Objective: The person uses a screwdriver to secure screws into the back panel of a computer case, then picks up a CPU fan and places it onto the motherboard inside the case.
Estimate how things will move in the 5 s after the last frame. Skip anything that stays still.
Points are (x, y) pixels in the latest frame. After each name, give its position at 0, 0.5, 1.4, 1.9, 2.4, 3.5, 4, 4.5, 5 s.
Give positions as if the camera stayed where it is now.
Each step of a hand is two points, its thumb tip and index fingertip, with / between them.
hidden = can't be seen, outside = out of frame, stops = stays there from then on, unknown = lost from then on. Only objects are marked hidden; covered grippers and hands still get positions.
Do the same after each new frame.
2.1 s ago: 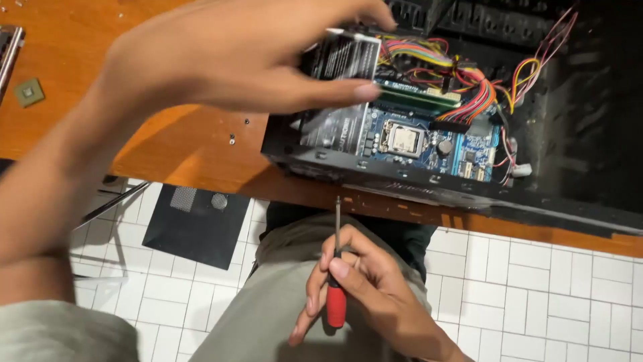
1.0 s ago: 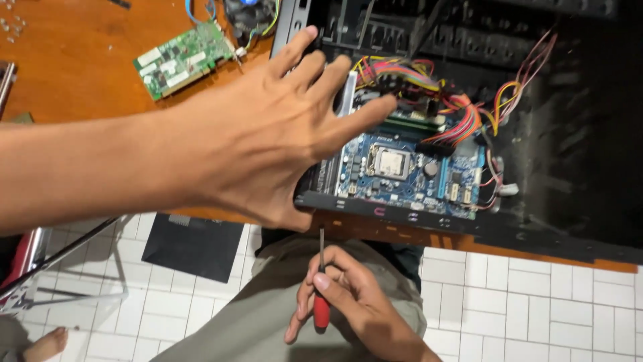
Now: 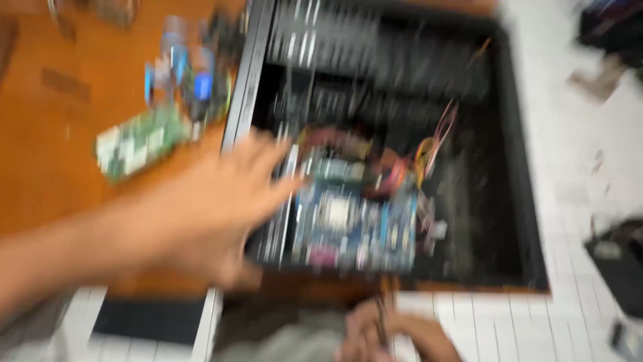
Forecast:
red-handled screwdriver: (383, 327) (396, 303) (384, 289) (389, 304) (385, 327) outside outside outside (288, 361)
open black computer case: (387, 146) (387, 130) (390, 130) (395, 155) (391, 186) (395, 236) stops
left hand: (248, 288)/(300, 177) (270, 293)/(310, 177) (268, 289)/(306, 180) (268, 292)/(292, 203) (270, 290)/(291, 203) (290, 295)/(310, 193) unknown
right hand: (362, 337)/(368, 349) (373, 304)/(377, 324) (362, 301)/(361, 291) (378, 305)/(385, 308) (381, 309)/(380, 306) (277, 357)/outside (274, 354)/(271, 360) (273, 350)/(268, 355) (274, 346)/(272, 351)

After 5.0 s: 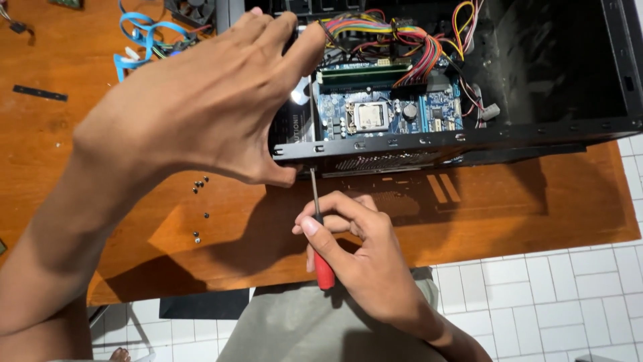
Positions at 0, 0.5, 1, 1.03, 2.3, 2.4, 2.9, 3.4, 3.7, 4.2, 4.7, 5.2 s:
red-handled screwdriver: (320, 236) (320, 235) (318, 237) (319, 238) (327, 236) (323, 233) (327, 229) (323, 225) (325, 227) (324, 222) (319, 228) (323, 223)
left hand: (291, 183)/(321, 43) (292, 183)/(309, 51) (299, 182)/(314, 41) (300, 181)/(312, 44) (297, 177)/(315, 42) (299, 179)/(323, 37) (305, 180)/(325, 37) (304, 182)/(322, 39) (305, 182)/(318, 41) (305, 182)/(318, 45) (274, 158)/(334, 31) (284, 153)/(329, 36)
right hand: (302, 221)/(301, 231) (301, 220)/(300, 235) (304, 221)/(300, 233) (304, 221)/(300, 233) (320, 211)/(306, 230) (319, 209)/(307, 229) (313, 209)/(334, 235) (322, 197)/(313, 222) (316, 191)/(309, 199) (317, 179)/(309, 202) (309, 176)/(313, 205) (317, 170)/(301, 197)

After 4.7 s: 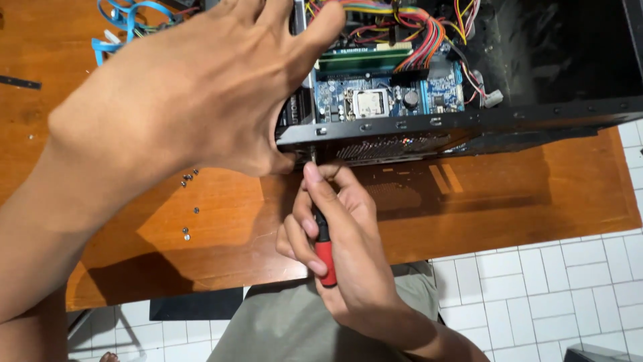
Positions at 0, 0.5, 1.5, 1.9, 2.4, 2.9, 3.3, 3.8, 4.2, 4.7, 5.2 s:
left hand: (268, 147)/outside (279, 142)/(330, 5) (269, 134)/(328, 8) (275, 152)/(325, 10) (277, 139)/(314, 26) (295, 142)/(315, 23) (291, 164)/(304, 26) (259, 110)/(297, 34) (270, 132)/(304, 20) (270, 142)/(293, 44) (273, 136)/(295, 42)
right hand: (309, 165)/(313, 198) (318, 158)/(300, 188) (319, 156)/(299, 180) (302, 158)/(315, 206) (318, 160)/(295, 176) (321, 156)/(294, 174) (312, 174)/(274, 184) (311, 175)/(300, 211) (314, 176)/(311, 214) (313, 175)/(304, 210) (308, 172)/(297, 202)

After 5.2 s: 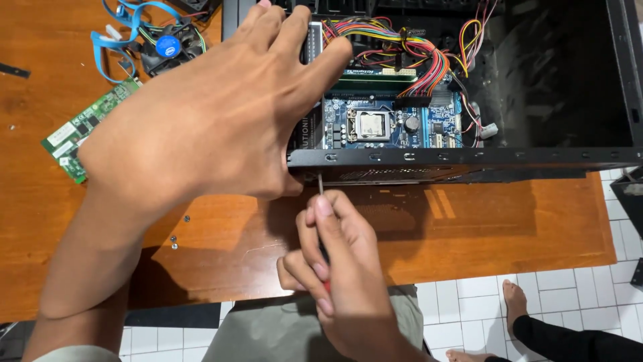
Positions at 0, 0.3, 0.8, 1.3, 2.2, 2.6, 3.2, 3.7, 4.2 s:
red-handled screwdriver: (325, 253) (336, 243) (329, 239) (325, 245) (332, 246) (333, 272) (370, 276) (338, 251) (348, 245)
left hand: (286, 157)/(318, 70) (314, 196)/(319, 72) (289, 178)/(322, 74) (289, 175)/(322, 74) (302, 184)/(316, 84) (294, 185)/(338, 54) (149, 188)/(153, 169) (117, 156)/(114, 141) (181, 229)/(159, 222)
right hand: (320, 197)/(307, 227) (333, 194)/(334, 220) (330, 185)/(315, 214) (318, 194)/(292, 208) (328, 188)/(308, 208) (317, 226)/(306, 256) (347, 274)/(315, 255) (330, 255)/(329, 253) (337, 248)/(338, 249)

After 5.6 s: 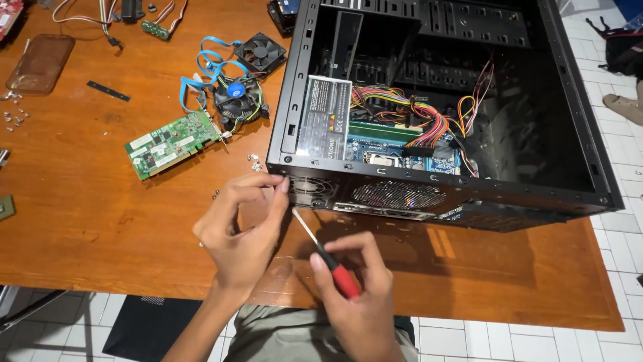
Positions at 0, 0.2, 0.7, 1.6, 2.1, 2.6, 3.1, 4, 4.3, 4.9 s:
red-handled screwdriver: (329, 260) (386, 236) (390, 264) (345, 256) (337, 239) (324, 218) (311, 210) (314, 206) (320, 204) (321, 201)
small dark screw: (222, 220) (222, 220) (222, 220) (267, 225) (296, 228) (290, 190) (286, 176) (282, 183) stops
left hand: (282, 185)/(269, 206) (250, 209)/(236, 221) (280, 270)/(273, 256) (262, 263)/(258, 264) (289, 231)/(267, 213) (278, 198)/(253, 197) (278, 189)/(256, 195) (275, 184)/(252, 185) (272, 171)/(268, 160) (274, 175)/(277, 168)
right hand: (316, 258)/(328, 253) (373, 245)/(376, 236) (390, 272)/(382, 266) (348, 258)/(340, 262) (300, 234)/(306, 220) (289, 199)/(297, 196) (286, 182)/(293, 176) (287, 178)/(306, 172) (288, 175)/(311, 174) (288, 178)/(311, 179)

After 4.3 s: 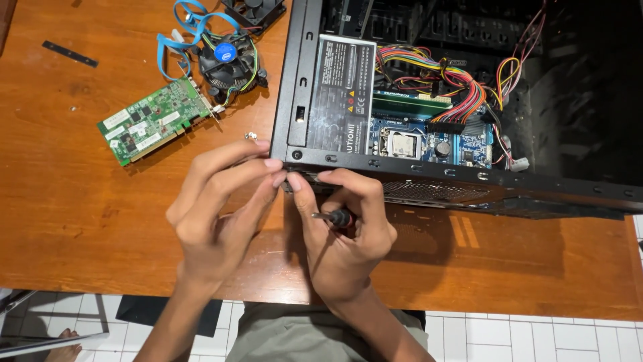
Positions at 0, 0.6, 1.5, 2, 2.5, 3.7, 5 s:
red-handled screwdriver: (339, 217) (339, 214) (348, 223) (333, 243) (322, 240) (292, 245) (294, 236)
small dark screw: (286, 185) (289, 187) (293, 170) (291, 172) (291, 173) (295, 169) (295, 169)
left hand: (275, 176)/(271, 163) (278, 179)/(281, 169) (281, 177)/(281, 171) (277, 176)/(278, 171) (280, 175)/(277, 171) (300, 306)/(282, 290) (300, 312)/(315, 292)
right hand: (296, 179)/(326, 179) (296, 182)/(326, 186) (309, 214)/(327, 211) (315, 243)/(339, 239) (302, 237)/(329, 244) (298, 218)/(281, 231) (298, 203)/(284, 218)

